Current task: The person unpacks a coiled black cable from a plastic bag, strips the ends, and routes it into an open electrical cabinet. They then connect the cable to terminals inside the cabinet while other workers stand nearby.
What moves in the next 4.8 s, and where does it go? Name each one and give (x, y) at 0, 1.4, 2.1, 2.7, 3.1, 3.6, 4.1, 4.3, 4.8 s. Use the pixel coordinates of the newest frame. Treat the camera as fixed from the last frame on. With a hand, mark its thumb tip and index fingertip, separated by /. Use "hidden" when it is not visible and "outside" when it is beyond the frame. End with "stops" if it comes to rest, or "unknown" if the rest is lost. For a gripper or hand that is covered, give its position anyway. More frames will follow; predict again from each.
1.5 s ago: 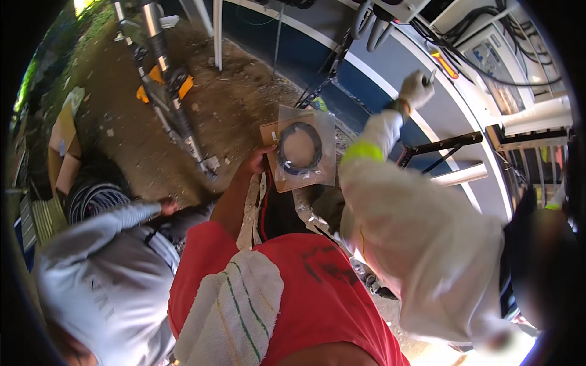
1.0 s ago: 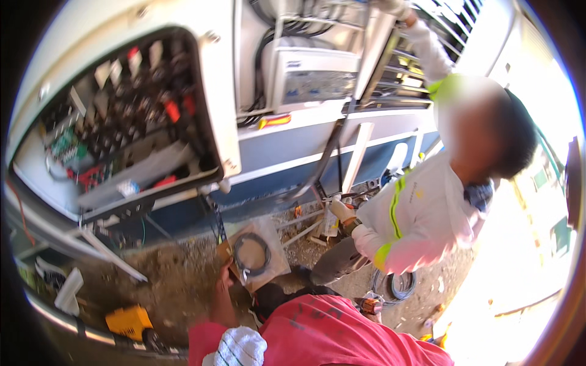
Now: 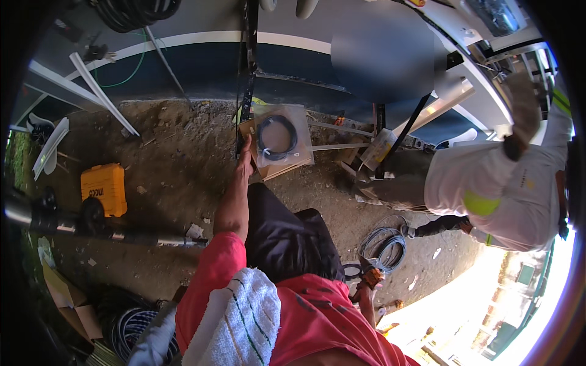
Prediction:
cardboard box with a bagged cable coil on top: (277, 140) (287, 126) stops
orange cordless drill: (369, 275) (367, 261) (344, 228) (343, 220) (322, 224) (304, 228) (304, 229) (300, 215) (288, 197)
clear plastic bag: (352, 271) (357, 247) (242, 205) (187, 185) (183, 175) (218, 195) (246, 194) (228, 186) (200, 177)
coiled black network cable: (352, 272) (349, 252) (245, 222) (189, 196) (179, 188) (213, 201) (240, 199) (222, 192) (201, 185)
left hand: (243, 134)/(254, 136) (285, 156)/(273, 143) (246, 227)/(242, 227) (192, 205)/(185, 204) (178, 195)/(173, 194) (201, 215)/(197, 208) (231, 212)/(228, 204) (215, 202)/(209, 197) (196, 192)/(193, 188)
right hand: (359, 286)/(358, 288) (358, 271)/(357, 270) (362, 223)/(335, 216) (352, 230)/(326, 219) (360, 224)/(324, 218) (301, 221)/(299, 229) (303, 226)/(303, 229) (296, 213)/(295, 216) (285, 196)/(282, 197)

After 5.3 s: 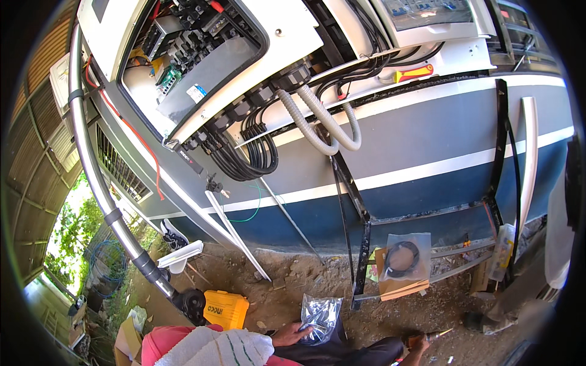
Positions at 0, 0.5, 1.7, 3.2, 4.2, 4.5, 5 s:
orange cordless drill: (419, 340) (418, 339) (304, 297) stops
clear plastic bag: (320, 318) (331, 313) (229, 212) (220, 224) (244, 260) (247, 270) (243, 276)
coiled black network cable: (317, 326) (327, 322) (221, 221) (209, 247) (234, 282) (238, 291) (234, 295)
left hand: (311, 330)/(309, 330) (319, 327)/(321, 328) (175, 118)/(170, 106) (104, 159)/(106, 149) (92, 237)/(95, 237) (116, 261)/(123, 262) (155, 308)/(166, 311)
right hand: (418, 334)/(416, 335) (423, 335)/(424, 336) (205, 196)/(252, 199) (218, 218)/(226, 254) (242, 260)/(270, 266) (251, 276)/(262, 284) (250, 273)/(250, 291)

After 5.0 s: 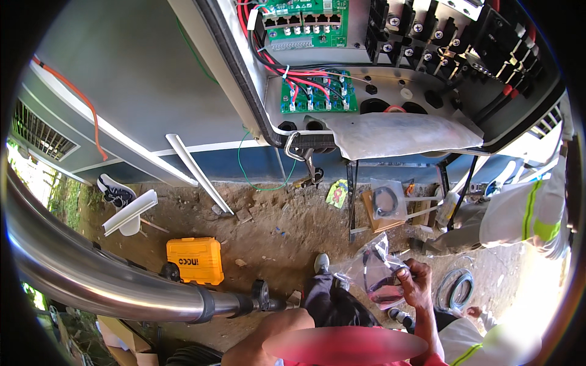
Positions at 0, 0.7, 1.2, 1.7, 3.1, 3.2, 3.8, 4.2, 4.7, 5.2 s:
clear plastic bag: (377, 272) (357, 280) (358, 277) (357, 276) (361, 279) (361, 279) (364, 293) (364, 296) (362, 303) (387, 260)
coiled black network cable: (385, 288) (370, 293) (368, 289) (368, 288) (371, 291) (371, 291) (367, 302) (372, 313) (368, 321) (381, 293)
left hand: (293, 341)/(298, 333) (299, 318)/(301, 313) (242, 334)/(242, 331) (181, 321)/(183, 322) (159, 279)/(159, 275) (159, 279)/(159, 275) (333, 229)/(325, 198) (346, 57)/(320, 31) (338, 58)/(315, 32) (364, 267)/(358, 248)
right hand: (399, 271)/(396, 280) (376, 278)/(375, 281) (376, 275)/(377, 283) (375, 273)/(376, 279) (379, 276)/(379, 280) (379, 276)/(380, 280) (412, 165)/(407, 129) (341, 135)/(343, 109) (348, 123)/(357, 109) (426, 262)/(408, 263)

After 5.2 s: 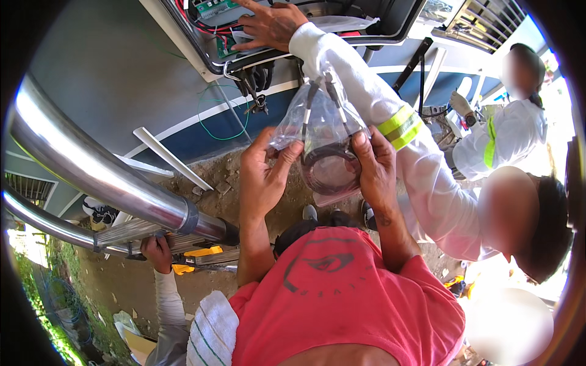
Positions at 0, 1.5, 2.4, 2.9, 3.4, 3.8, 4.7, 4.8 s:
clear plastic bag: (322, 137) (306, 136) (347, 185) (343, 185) (336, 190) (347, 186) (359, 192) (358, 190)
coiled black network cable: (331, 168) (314, 152) (341, 196) hidden hidden hidden (357, 196) (355, 195)
left hand: (300, 141)/(294, 132) (312, 155)/(312, 153) (352, 204)/(339, 198) (346, 204)/(345, 203) (341, 208)/(338, 207) (346, 206)/(343, 205) (341, 195)/(340, 200) (345, 195)/(343, 199)
right hand: (361, 134)/(348, 142) (350, 163)/(347, 157) (342, 175)/(347, 192) (335, 190)/(348, 201) (343, 198)/(345, 194) (352, 195)/(355, 193) (371, 195)/(380, 199) (370, 200)/(373, 199)

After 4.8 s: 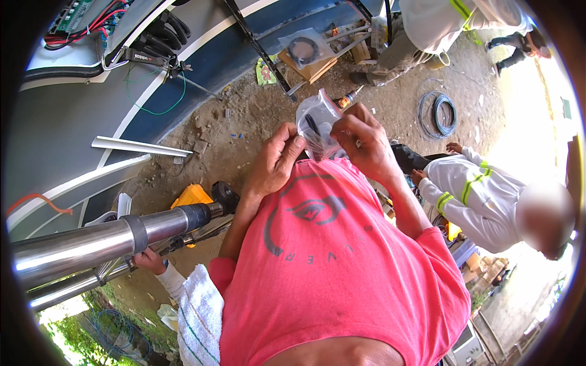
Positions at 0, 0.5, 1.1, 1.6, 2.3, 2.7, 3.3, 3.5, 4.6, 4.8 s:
clear plastic bag: (320, 126) (323, 129) (250, 105) (318, 132) (282, 114) (289, 135) (294, 146) (287, 149) (300, 137) (314, 133)
coiled black network cable: (318, 134) (330, 135) (398, 113) (338, 97) (348, 102) (330, 104) (296, 113) (288, 116) (280, 102) (286, 98)
left hand: (303, 139)/(303, 142) (287, 115)/(283, 124) (231, 118)/(225, 109) (310, 117)/(308, 114) (288, 111)/(278, 88) (267, 128)/(273, 123) (275, 117)/(272, 116) (267, 121)/(258, 117) (266, 126)/(255, 123) (276, 127)/(258, 123)
right hand: (339, 135)/(341, 133) (348, 123)/(338, 135) (429, 102)/(418, 125) (384, 104)/(352, 103) (355, 93)/(347, 100) (335, 94)/(331, 104) (296, 105)/(299, 109) (289, 106)/(299, 104) outside outside

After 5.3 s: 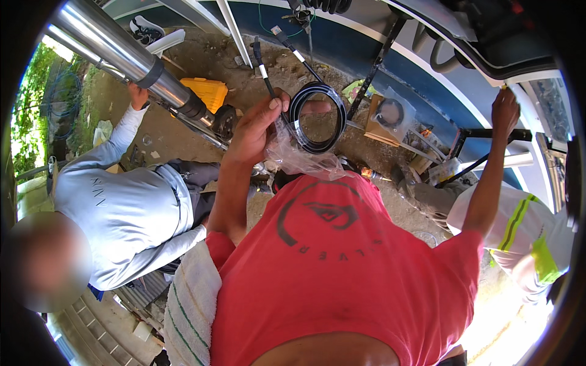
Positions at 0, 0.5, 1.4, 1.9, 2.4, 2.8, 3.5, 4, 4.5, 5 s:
clear plastic bag: (300, 157) (315, 138) (275, 126) (282, 137) (291, 142) (294, 152) (277, 147) (291, 156) (296, 154) (297, 131)
coiled black network cable: (317, 117) (321, 87) (284, 76) (287, 87) (296, 100) (297, 114) (273, 102) (293, 106) (329, 104) (336, 106)
red and yellow hooked cable knife: hidden (370, 131) (316, 122) (330, 140) (337, 152) (321, 150) (365, 141) (326, 117) (375, 112) (381, 116)
left hand: (273, 100)/(284, 105) (290, 88)/(302, 88) (257, 78)/(274, 75) (260, 91)/(275, 94) (272, 101)/(283, 106) (281, 112)/(288, 119) (240, 103)/(250, 100) (272, 125)/(272, 91) (292, 125)/(288, 105) (305, 121)/(302, 112)
right hand: (501, 90)/(505, 89) (365, 143)/(377, 121) (314, 133)/(317, 110) (334, 155)/(332, 131) (340, 164)/(340, 140) (332, 172)/(325, 137) (351, 156)/(364, 131) (303, 132)/(323, 118) (343, 112)/(352, 109) (353, 114)/(360, 111)

